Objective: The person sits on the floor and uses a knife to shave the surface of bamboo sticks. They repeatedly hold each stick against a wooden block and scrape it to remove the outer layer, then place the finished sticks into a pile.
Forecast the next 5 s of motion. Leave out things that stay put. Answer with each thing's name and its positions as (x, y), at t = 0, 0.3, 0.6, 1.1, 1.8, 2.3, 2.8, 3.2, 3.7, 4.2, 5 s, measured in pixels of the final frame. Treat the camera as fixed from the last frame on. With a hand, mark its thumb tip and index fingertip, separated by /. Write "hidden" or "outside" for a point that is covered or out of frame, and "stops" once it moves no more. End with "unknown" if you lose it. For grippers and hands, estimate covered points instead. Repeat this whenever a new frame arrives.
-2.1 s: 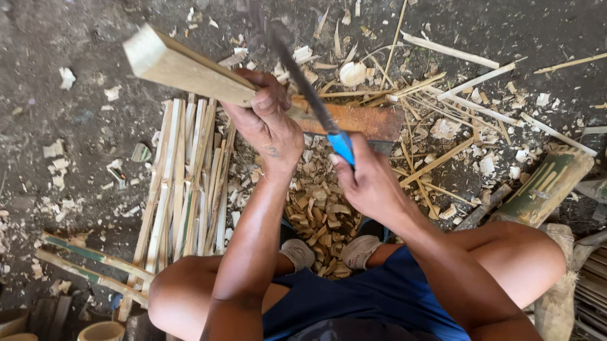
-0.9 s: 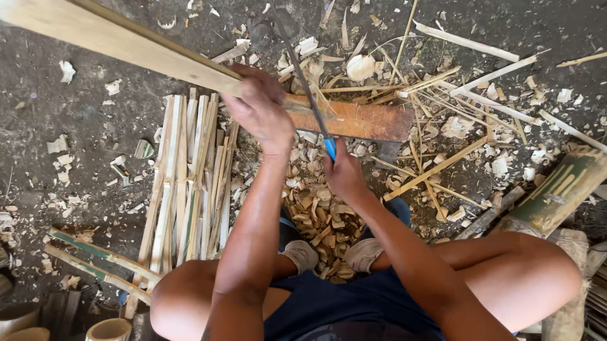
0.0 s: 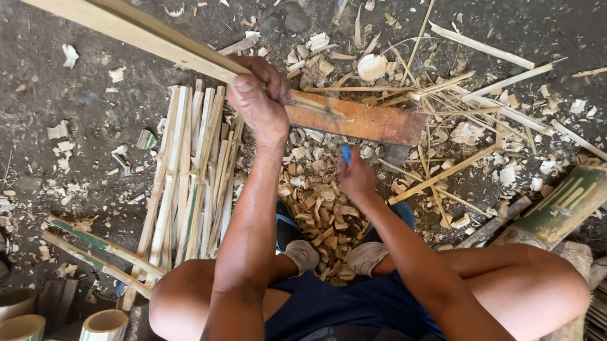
long knife with blue handle: (340, 131) (334, 118) (358, 128) (359, 143) (363, 137) (344, 128) (345, 127) (339, 118) (352, 128) (326, 119) (314, 115)
split bamboo stick: (209, 63) (230, 64) (213, 62) (271, 54) (254, 77) (278, 83) (280, 91) (252, 79) (221, 108) (249, 96) (210, 83)
left hand: (243, 86)/(267, 82) (261, 91)/(282, 83) (254, 82)/(270, 74) (228, 49)/(210, 27) (276, 62)/(240, 21) (308, 81)/(306, 65) (311, 84)/(315, 82) (294, 82)/(292, 76) (204, 115)/(228, 90) (285, 103)/(286, 84) (243, 95)/(253, 74)
right hand: (347, 162)/(353, 152) (349, 159)/(355, 153) (359, 164)/(367, 158) (362, 180)/(366, 181) (367, 180)/(374, 178) (366, 173)/(365, 161) (359, 166)/(364, 155) (352, 156)/(358, 151) (358, 162)/(362, 162) (341, 160)/(349, 142) (332, 156)/(336, 148)

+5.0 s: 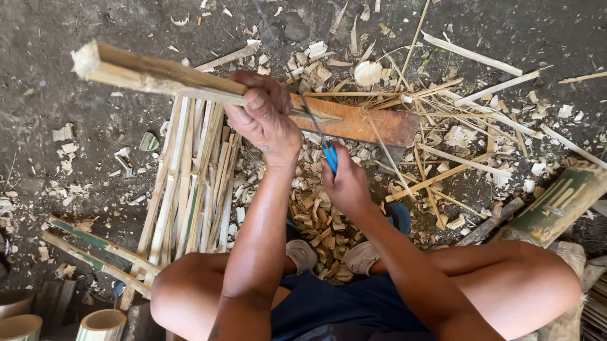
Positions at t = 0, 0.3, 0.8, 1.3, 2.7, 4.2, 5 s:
long knife with blue handle: (314, 123) (339, 132) (349, 139) (317, 136) (361, 143) (340, 142) (356, 143)
split bamboo stick: (223, 91) (203, 92) (212, 104) (233, 124) (215, 125) (210, 131) (207, 113)
left hand: (252, 101)/(260, 84) (229, 101)/(237, 84) (239, 106)/(225, 89) (254, 144)/(277, 122) (225, 138)/(251, 123) (223, 138)/(246, 125) (305, 123)/(301, 115)
right hand: (332, 162)/(336, 154) (343, 166)/(349, 160) (356, 173)/(363, 171) (340, 174)/(341, 159) (360, 172)/(371, 164) (350, 174)/(354, 166) (360, 182)/(366, 178)

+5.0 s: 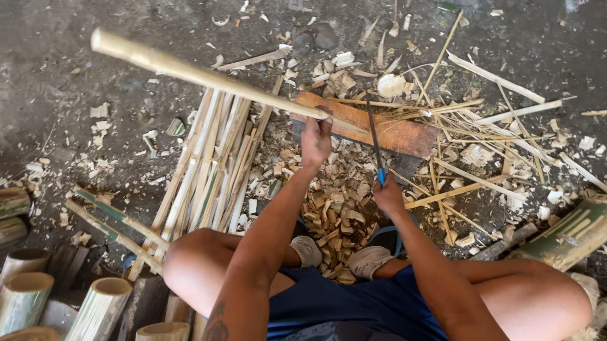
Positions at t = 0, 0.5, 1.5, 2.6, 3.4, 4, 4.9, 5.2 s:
long knife with blue handle: (376, 142) (326, 136) (240, 193) (237, 175) (288, 144) (401, 132) (415, 94) (382, 94)
split bamboo stick: (242, 90) (256, 90) (154, 208) (132, 220) stops
split bamboo stick: hidden hidden hidden (189, 161) (153, 135) (334, 66) (342, 105) (347, 106)
left hand: (331, 113)/(329, 104) (264, 101)/(246, 86) (180, 226)/(168, 226) (178, 207)/(176, 196) (42, 98)/(66, 97) (315, 25)/(322, 12) (353, 120)/(363, 95) (363, 120)/(374, 96)
right hand: (375, 180)/(381, 177) (339, 179)/(342, 177) (282, 217)/(285, 209) (266, 215)/(276, 211) (311, 197)/(313, 193) (394, 188)/(402, 175) (414, 159)/(425, 143) (399, 167)/(403, 147)

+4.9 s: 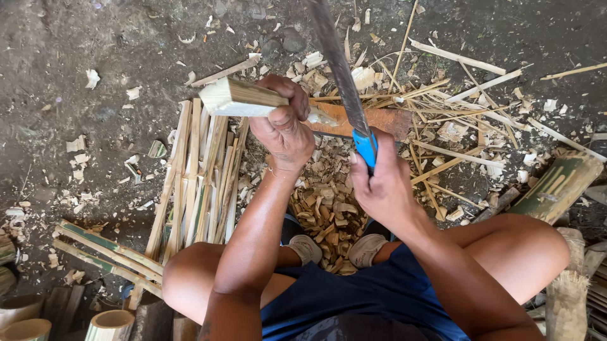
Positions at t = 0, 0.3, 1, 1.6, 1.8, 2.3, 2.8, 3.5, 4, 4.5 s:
long knife with blue handle: (345, 85) (322, 90) (324, 105) (307, 117) (335, 126) (333, 121) (348, 119) (331, 88) (330, 85) (317, 95)
split bamboo stick: (270, 104) (274, 104) (261, 90) (219, 96) (215, 101) (214, 98) (217, 98) (250, 71) (246, 79) (256, 61)
left hand: (280, 116)/(291, 92) (288, 115)/(301, 91) (280, 100)/(299, 87) (238, 105)/(252, 92) (234, 106)/(249, 94) (236, 100)/(253, 91) (238, 101)/(254, 88) (256, 64)/(245, 43) (260, 81)/(253, 61) (272, 64)/(264, 46)
right hand: (357, 146)/(364, 129) (351, 156)/(351, 137) (337, 154)/(340, 148) (323, 150)/(324, 146) (330, 147)/(336, 141) (338, 152)/(346, 146) (351, 150)/(358, 144) (355, 157)/(358, 133) (346, 141)/(349, 128) (340, 152)/(343, 144)

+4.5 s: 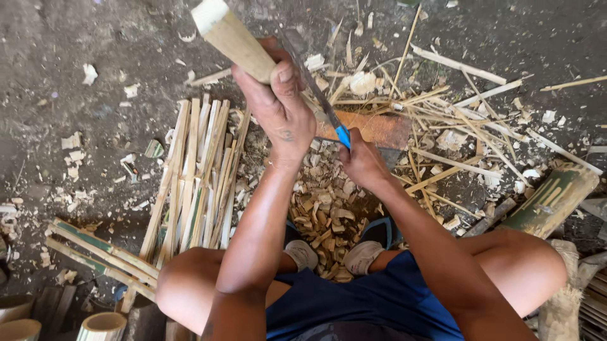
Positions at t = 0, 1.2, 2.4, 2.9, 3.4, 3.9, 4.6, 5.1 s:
long knife with blue handle: (322, 99) (345, 130) (333, 129) (339, 132) (342, 130) (340, 132) (346, 140) (331, 113)
split bamboo stick: (264, 68) (208, 61) (291, 100) (291, 88) (285, 74) (291, 62) (320, 47) (284, 60)
left hand: (281, 72)/(272, 52) (233, 72)/(240, 62) (301, 111)/(281, 53) (304, 97)/(304, 61) (299, 88)/(307, 78) (298, 66)/(303, 52) (329, 48)/(324, 46) (312, 62)/(302, 60)
right hand: (343, 158)/(346, 150) (349, 164)/(358, 157) (356, 167)/(358, 152) (355, 172)/(361, 162) (352, 161)/(358, 152) (345, 146)/(351, 140) (350, 162)/(357, 157) (345, 169)/(349, 158)

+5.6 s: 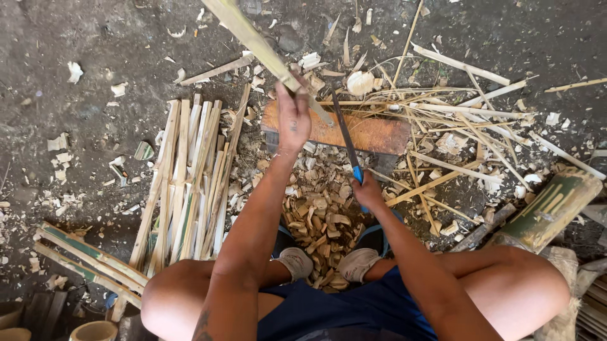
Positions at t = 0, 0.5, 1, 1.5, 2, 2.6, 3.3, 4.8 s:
long knife with blue handle: (347, 140) (358, 140) (356, 134) (345, 128) (348, 115) (340, 131) (342, 127) (338, 140)
split bamboo stick: (266, 55) (293, 39) (271, 72) (314, 76) (273, 68) (297, 72) (234, 86) (220, 137)
left hand: (301, 85)/(294, 61) (295, 52)/(283, 42) (294, 72)/(266, 37) (335, 48)/(317, 46) (304, 50)/(280, 32) (324, 55)/(302, 53) (270, 92)/(245, 65) (239, 145)/(262, 132)
right hand: (354, 178)/(359, 179) (356, 183)/(360, 186) (358, 181)/(363, 173) (359, 162)/(356, 150) (367, 174)/(373, 166) (351, 153)/(356, 147) (347, 163)/(354, 159) (343, 172)/(350, 165)

